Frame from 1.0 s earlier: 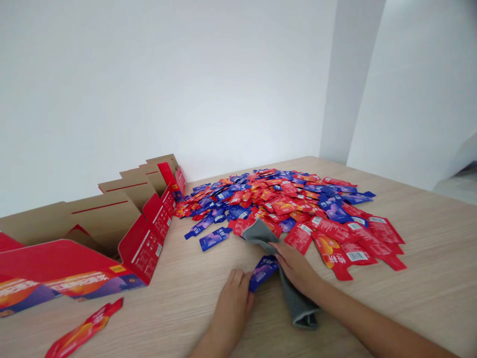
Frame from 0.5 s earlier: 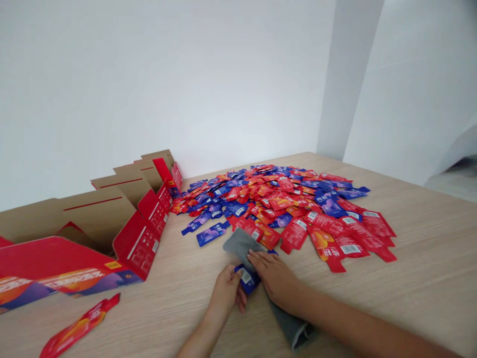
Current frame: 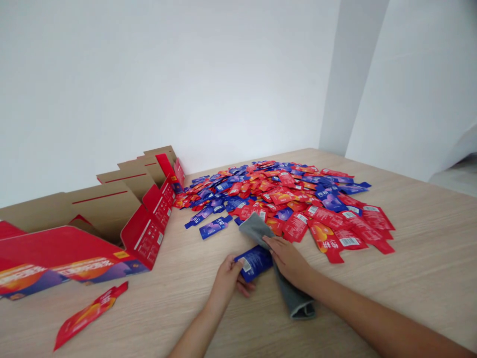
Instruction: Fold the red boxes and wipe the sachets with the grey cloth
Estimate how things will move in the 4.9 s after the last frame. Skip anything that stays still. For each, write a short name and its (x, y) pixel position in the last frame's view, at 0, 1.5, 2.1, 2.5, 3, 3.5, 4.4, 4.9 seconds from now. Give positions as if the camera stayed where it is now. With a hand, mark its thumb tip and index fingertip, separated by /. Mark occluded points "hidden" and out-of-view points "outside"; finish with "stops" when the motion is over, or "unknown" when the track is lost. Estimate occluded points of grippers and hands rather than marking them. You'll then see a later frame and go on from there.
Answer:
grey cloth: (282, 268) (281, 275) (290, 262) (271, 287) (281, 267) (286, 261) (267, 284) (285, 241)
blue sachet: (215, 228) (215, 228) (219, 228) (251, 251) (253, 260) (234, 253) (245, 280) (124, 321)
right hand: (272, 254)/(259, 241) (263, 273)/(249, 256) (280, 244)/(263, 235) (264, 293)/(238, 285) (271, 254)/(254, 243) (279, 245)/(262, 234) (263, 285)/(241, 267) (284, 231)/(277, 218)

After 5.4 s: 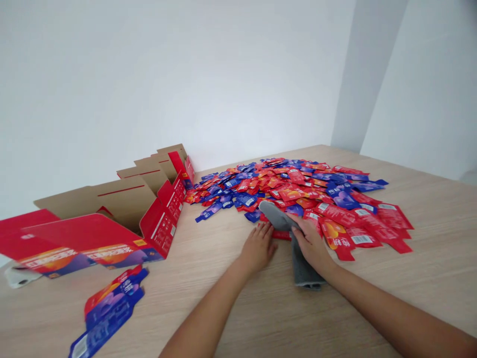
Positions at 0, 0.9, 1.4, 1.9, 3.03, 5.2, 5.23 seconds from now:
grey cloth: (297, 244) (289, 262) (278, 269) (296, 264) (302, 250) (292, 265) (292, 266)
red sachet: (279, 234) (259, 251) (255, 271) (236, 279) (146, 304) stops
blue sachet: hidden (258, 214) (258, 214) (258, 214) (239, 234) (131, 283) (131, 283)
left hand: (274, 245)/(273, 227) (250, 271)/(251, 252) (254, 267)/(254, 278) (225, 280)/(227, 284) (236, 251)/(238, 240) (212, 290)/(218, 290) (223, 282)/(226, 279)
right hand: (294, 226)/(286, 214) (280, 243)/(268, 234) (274, 267)/(254, 253) (288, 251)/(270, 248) (295, 236)/(277, 228) (275, 255)/(262, 245) (277, 251)/(263, 242)

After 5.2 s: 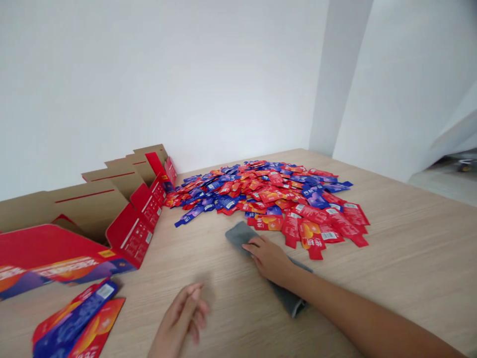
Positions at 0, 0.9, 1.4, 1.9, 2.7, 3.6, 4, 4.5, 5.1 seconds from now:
grey cloth: (269, 266) (250, 261) (270, 252) (254, 273) (271, 261) (259, 277) (261, 292) (275, 260) (255, 264)
red sachet: (266, 223) (245, 250) (239, 249) (205, 264) (108, 307) (84, 318) stops
blue sachet: (190, 216) (190, 216) (190, 216) (190, 216) (190, 216) (234, 276) (254, 261) (249, 252) (236, 271)
left hand: (199, 289)/(205, 286) (222, 272)/(234, 267) (231, 265)/(231, 260) unknown
right hand: (255, 253)/(243, 244) (247, 270)/(231, 251) (260, 249)/(249, 235) (247, 274)/(231, 255) (262, 254)/(248, 240) (247, 274)/(231, 259) (251, 280)/(234, 263) (261, 241)/(252, 231) (257, 265)/(236, 251)

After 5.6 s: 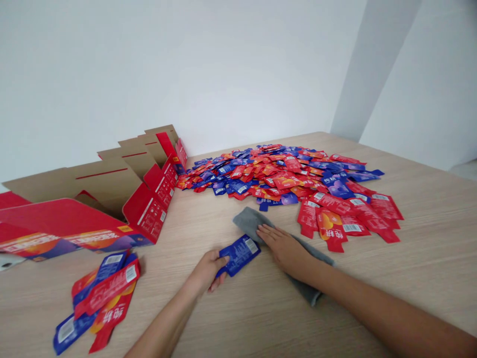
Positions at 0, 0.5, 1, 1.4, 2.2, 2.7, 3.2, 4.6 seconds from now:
grey cloth: (282, 251) (285, 251) (283, 252) (286, 249) (270, 275) (288, 243) (286, 253) (279, 255)
blue sachet: (238, 255) (150, 271) (135, 270) stops
red sachet: hidden hidden (238, 194) (243, 197) (243, 261) (246, 249) (242, 259) (139, 289)
red sachet: hidden hidden hidden hidden (243, 204) (243, 204) (243, 204) (245, 243)
left hand: (230, 259)/(226, 267) (154, 286)/(157, 266) (229, 208)/(224, 204) (234, 198)/(235, 200) (236, 257)/(233, 261) (238, 264)/(242, 264) (236, 277)/(240, 280) (233, 254)/(241, 248)
right hand: (273, 250)/(255, 235) (268, 243)/(256, 234) (266, 246)/(252, 237) (273, 239)/(258, 230) (257, 271)/(238, 253) (278, 224)/(268, 212) (274, 250)/(257, 237) (266, 248)/(249, 235)

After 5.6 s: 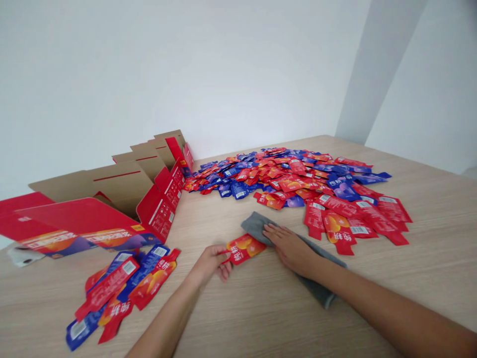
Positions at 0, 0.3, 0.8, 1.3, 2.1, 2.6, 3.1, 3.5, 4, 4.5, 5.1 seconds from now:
grey cloth: (294, 257) (294, 257) (291, 255) (299, 243) (287, 258) (282, 267) (291, 258) (289, 258) (289, 259) (285, 244) (293, 251)
red sachet: (243, 250) (180, 255) (185, 240) stops
blue sachet: (239, 191) (239, 191) (239, 191) (245, 200) (252, 252) (240, 265) (135, 283) (145, 265) (130, 287) stops
red sachet: (270, 200) (270, 200) (270, 200) (270, 200) (270, 200) (270, 200) (270, 200) (270, 200) (273, 199) (232, 231) (259, 249)
left hand: (232, 256)/(229, 261) (178, 263)/(176, 253) (232, 212)/(224, 202) (239, 215)/(240, 212) (239, 266)/(246, 260) (238, 262)/(237, 268) (112, 281)/(112, 277) (151, 272)/(149, 258) (263, 204)/(265, 192) (228, 233)/(232, 226) (237, 260)/(245, 254)
right hand: (276, 249)/(259, 236) (276, 245)/(260, 233) (276, 245)/(261, 233) (286, 220)/(278, 209) (272, 248)/(258, 237) (265, 266)/(248, 251) (272, 249)/(258, 236) (272, 248)/(259, 236) (273, 255)/(255, 247) (278, 230)/(266, 225) (275, 241)/(262, 231)

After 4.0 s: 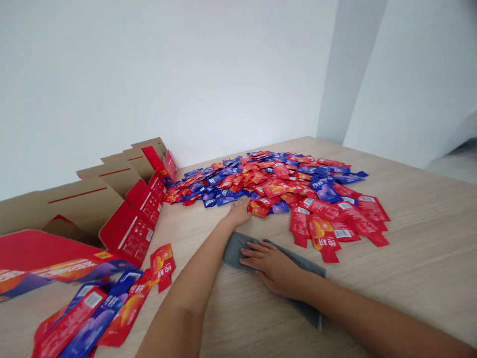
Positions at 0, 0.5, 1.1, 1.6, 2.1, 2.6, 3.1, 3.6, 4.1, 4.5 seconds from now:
grey cloth: (276, 273) (270, 260) (280, 264) (257, 291) (276, 267) (273, 266) (270, 265) (270, 265) (270, 265) (278, 257)
red sachet: (258, 208) (216, 247) (244, 265) (193, 275) (128, 287) (125, 300) stops
blue sachet: hidden hidden hidden hidden hidden (209, 198) (209, 198) (209, 198) (208, 207) (223, 243)
left hand: (249, 213)/(250, 199) (211, 249)/(216, 241) (221, 281)/(231, 272) unknown
right hand: (259, 272)/(239, 263) (261, 245)/(250, 239) (261, 254)/(247, 244) (246, 290)/(226, 276) (257, 263)/(242, 253) (259, 265)/(242, 254) (257, 265)/(242, 252) (255, 264)/(241, 252) (255, 259)/(241, 249) (258, 242)/(248, 230)

